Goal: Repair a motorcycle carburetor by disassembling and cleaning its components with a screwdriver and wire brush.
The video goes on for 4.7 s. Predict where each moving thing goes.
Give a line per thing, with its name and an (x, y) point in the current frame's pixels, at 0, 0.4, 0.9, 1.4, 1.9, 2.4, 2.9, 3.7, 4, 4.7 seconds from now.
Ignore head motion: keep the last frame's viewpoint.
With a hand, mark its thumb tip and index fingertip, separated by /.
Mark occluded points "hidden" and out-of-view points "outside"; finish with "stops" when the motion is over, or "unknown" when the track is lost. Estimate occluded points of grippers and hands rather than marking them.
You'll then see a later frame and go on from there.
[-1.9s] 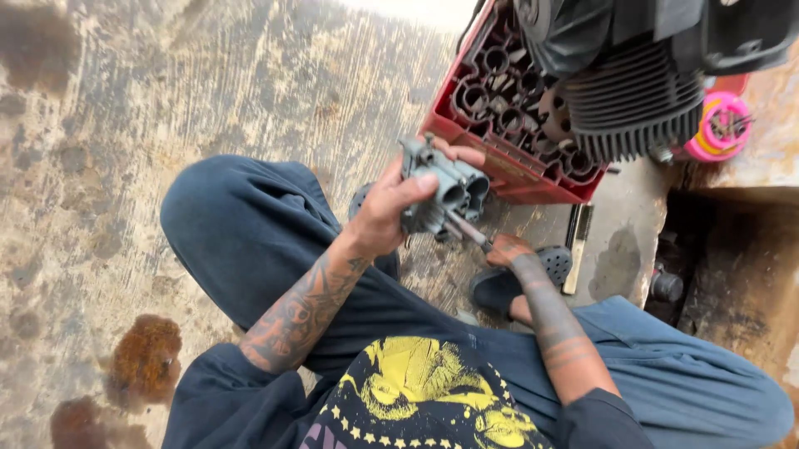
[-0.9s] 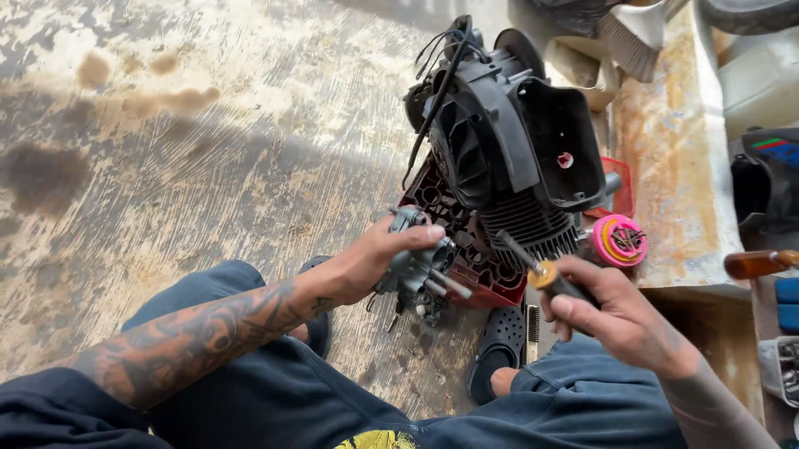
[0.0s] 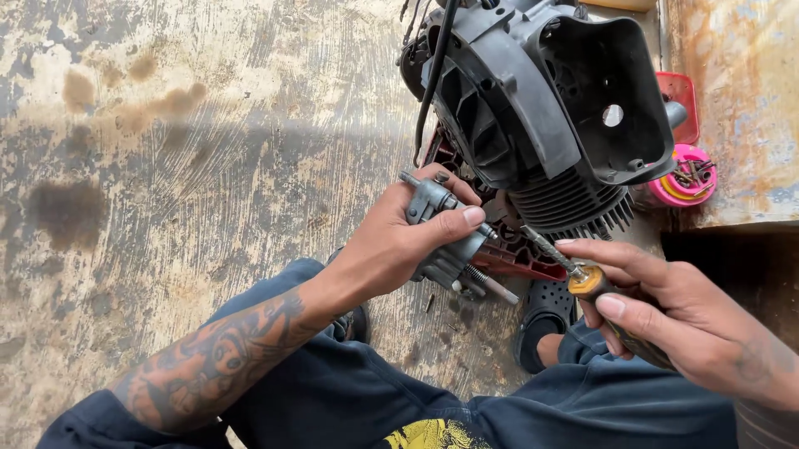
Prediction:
grey metal carburetor: (446, 234) (449, 237) (456, 235) (460, 243) (465, 257) (462, 262) (462, 269) (462, 256) (462, 246) (474, 247)
black and yellow screwdriver: (588, 282) (574, 294) (573, 300) (579, 313) (579, 326) (568, 322) (564, 326) (569, 296) (575, 283) (583, 286)
small metal adjustment screw: (491, 233) (496, 240) (502, 243) (504, 257) (496, 274) (496, 273) (497, 279) (497, 267) (498, 239) (508, 255)
long idle screw with spring: (494, 287) (496, 289) (501, 293) (504, 300) (506, 314) (508, 312) (506, 314) (503, 315) (510, 291) (516, 301)
left hand: (480, 211)/(473, 210) (486, 220)/(476, 213) (492, 229)/(481, 214) (495, 241)/(484, 218) (500, 270)/(492, 238) (498, 270)/(491, 241) (498, 279)/(490, 249) (492, 255)/(484, 233) (493, 229)/(482, 219) (506, 241)/(493, 227)
right hand: (609, 304)/(560, 247) (592, 311)/(543, 256) (592, 319)/(542, 264) (599, 326)/(536, 274) (599, 340)/(534, 292) (583, 346)/(546, 291) (579, 350)/(546, 295) (572, 313)/(563, 283) (573, 300)/(585, 246) (572, 310)/(574, 273)

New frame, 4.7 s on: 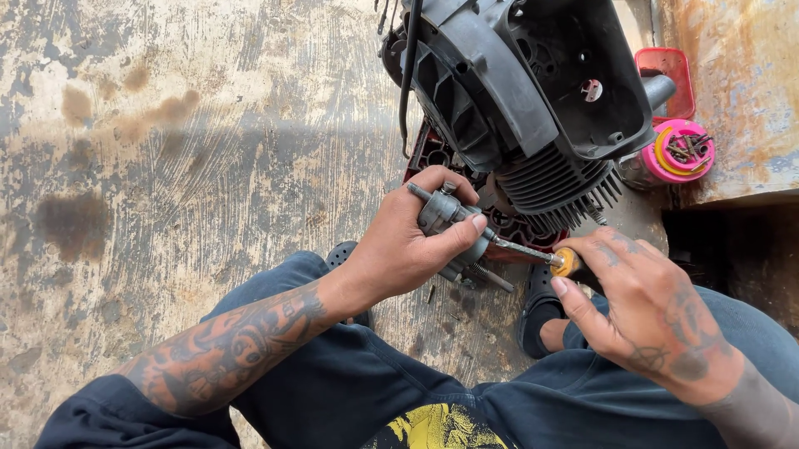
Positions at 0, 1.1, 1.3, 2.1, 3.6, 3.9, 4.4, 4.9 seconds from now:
grey metal carburetor: (452, 228) (456, 236) (457, 236) (462, 241) (477, 255) (474, 254) stops
black and yellow screwdriver: (566, 262) (559, 286) (562, 278) (569, 292) (559, 272) (555, 280) stops
small metal adjustment screw: (491, 236) (492, 251) (492, 249) (500, 255) (511, 266) stops
long idle screw with spring: (494, 278) (493, 289) (492, 287) (496, 295) (507, 308) stops
left hand: (481, 220)/(470, 208) (484, 233)/(476, 215) (485, 234)/(476, 216) (491, 238)/(479, 225) (503, 251)/(502, 230) (502, 249)/(498, 235) stops
right hand: (555, 286)/(557, 250) (534, 310)/(569, 281) (547, 302)/(557, 271) (541, 299)/(573, 290) (509, 276)/(513, 273) (509, 270)/(515, 266) (514, 273)/(511, 259) (513, 273)/(517, 259)

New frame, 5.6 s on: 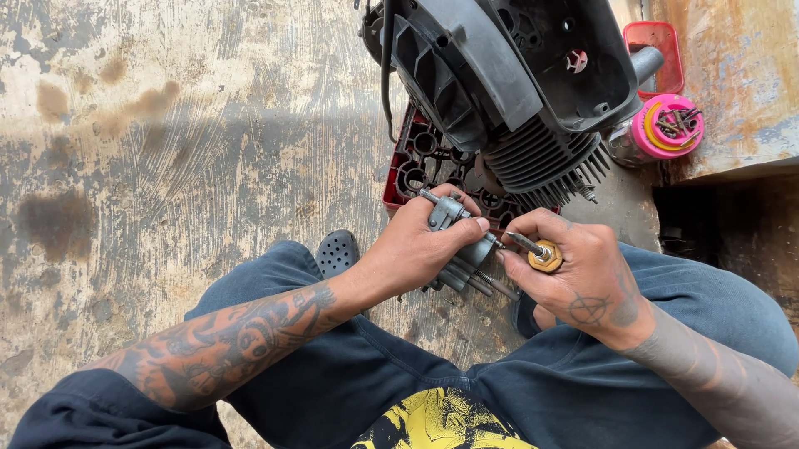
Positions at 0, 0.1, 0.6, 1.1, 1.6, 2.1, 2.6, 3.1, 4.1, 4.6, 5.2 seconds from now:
black and yellow screwdriver: (544, 256) (544, 256) (541, 254) (538, 254) (537, 253) (536, 258) (527, 263) (534, 256) stops
left hand: (485, 222)/(482, 214) (485, 222)/(482, 215) (485, 224)/(483, 215) (483, 224)/(481, 216) (483, 226)/(481, 221) (484, 230)/(483, 224) (481, 226)/(480, 224) (482, 227)/(480, 226) (478, 226)/(477, 223) (476, 227)/(472, 233) (474, 226)/(471, 232)

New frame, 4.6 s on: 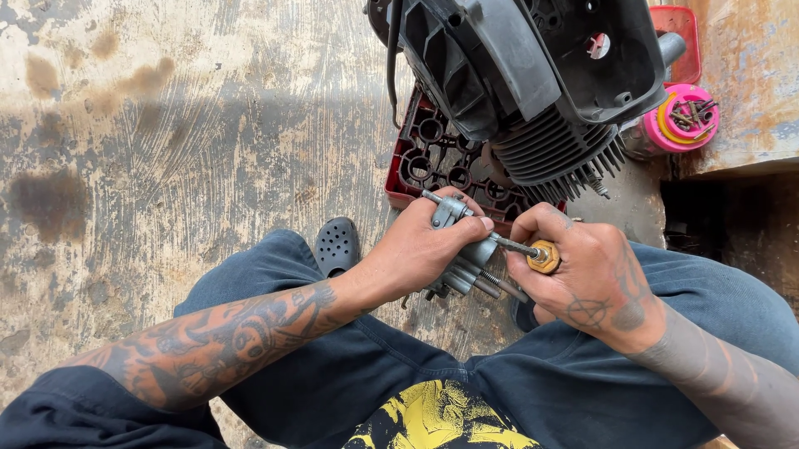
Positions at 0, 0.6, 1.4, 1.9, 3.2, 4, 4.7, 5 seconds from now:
grey metal carburetor: (461, 242) (460, 241) (447, 237) (319, 196) (379, 197) (393, 147) (394, 165) (399, 168)
black and yellow screwdriver: (543, 256) (543, 256) (560, 251) (485, 315) (554, 252) (574, 277) (573, 288) (568, 285)
long idle screw with spring: (504, 286) (504, 286) (495, 274) (370, 210) (438, 187) (456, 208) (459, 228) (460, 228)
left hand: (489, 224)/(483, 228) (486, 222)/(483, 228) (471, 209)/(469, 215) (328, 157)/(336, 165) (392, 179)/(411, 165) (428, 191)/(427, 114) (429, 215)/(427, 123) (429, 215)/(431, 122)
right hand: (513, 256)/(520, 241) (514, 258)/(520, 243) (522, 247)/(529, 238) (478, 317)/(482, 313) (568, 277)/(531, 214) (594, 292)/(533, 244) (590, 304)/(526, 260) (584, 302)/(522, 259)

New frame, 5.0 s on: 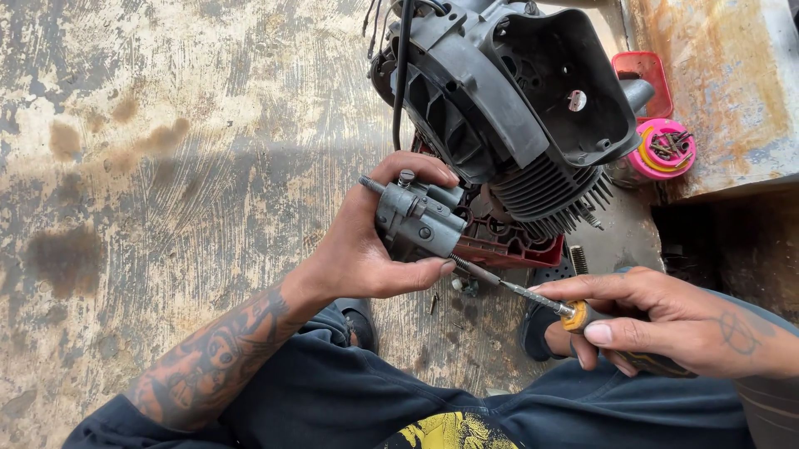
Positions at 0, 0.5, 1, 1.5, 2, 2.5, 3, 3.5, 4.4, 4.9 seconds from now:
grey metal carburetor: (419, 221) (424, 227) (426, 237) (422, 214) (453, 223) (467, 235) (466, 230) (469, 234) (474, 240) (474, 239)
black and yellow screwdriver: (577, 316) (577, 320) (568, 324) (560, 292) (568, 272) (573, 289) (570, 290) (579, 292) (573, 295) (572, 300)
long idle screw with spring: (477, 271) (477, 277) (475, 285) (477, 258) (501, 266) (513, 275) (507, 269) (513, 275) stops
left hand: (448, 261)/(445, 181) (452, 265)/(451, 190) (451, 274)/(453, 205) (453, 249)/(445, 177) (485, 263)/(475, 186) (498, 272)/(491, 199) (495, 267)/(491, 193) (498, 268)/(492, 206) stops
right hand: (593, 331)/(532, 293) (593, 336)/(528, 300) (577, 341)/(520, 305) (556, 307)/(539, 257) (532, 275)/(520, 277) (519, 291)/(531, 285) (525, 283)/(506, 288) (533, 290)/(524, 294) (527, 297)/(534, 295) (525, 296)/(503, 282)

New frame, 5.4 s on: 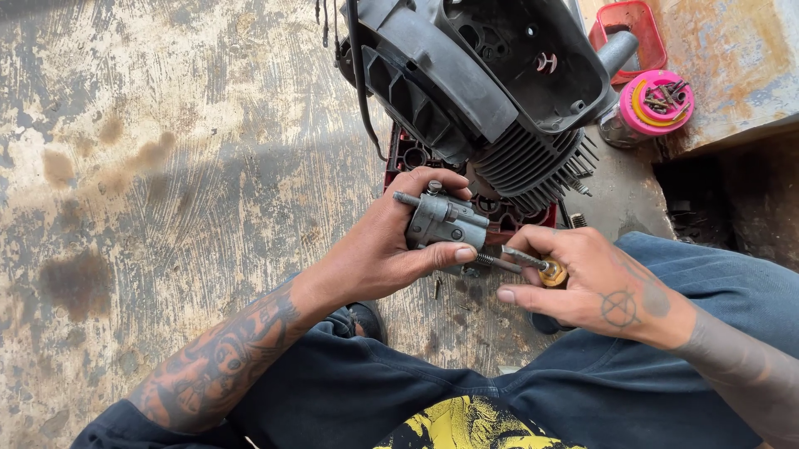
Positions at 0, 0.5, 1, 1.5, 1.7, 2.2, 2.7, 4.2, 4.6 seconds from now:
right hand: (500, 292)/(517, 282) (503, 287)/(524, 283) (506, 274)/(512, 287) (508, 273)/(501, 280) (505, 279)/(514, 283) (508, 276)/(505, 282) (503, 279)/(493, 279) (504, 279)/(500, 288) (500, 286)/(514, 293)

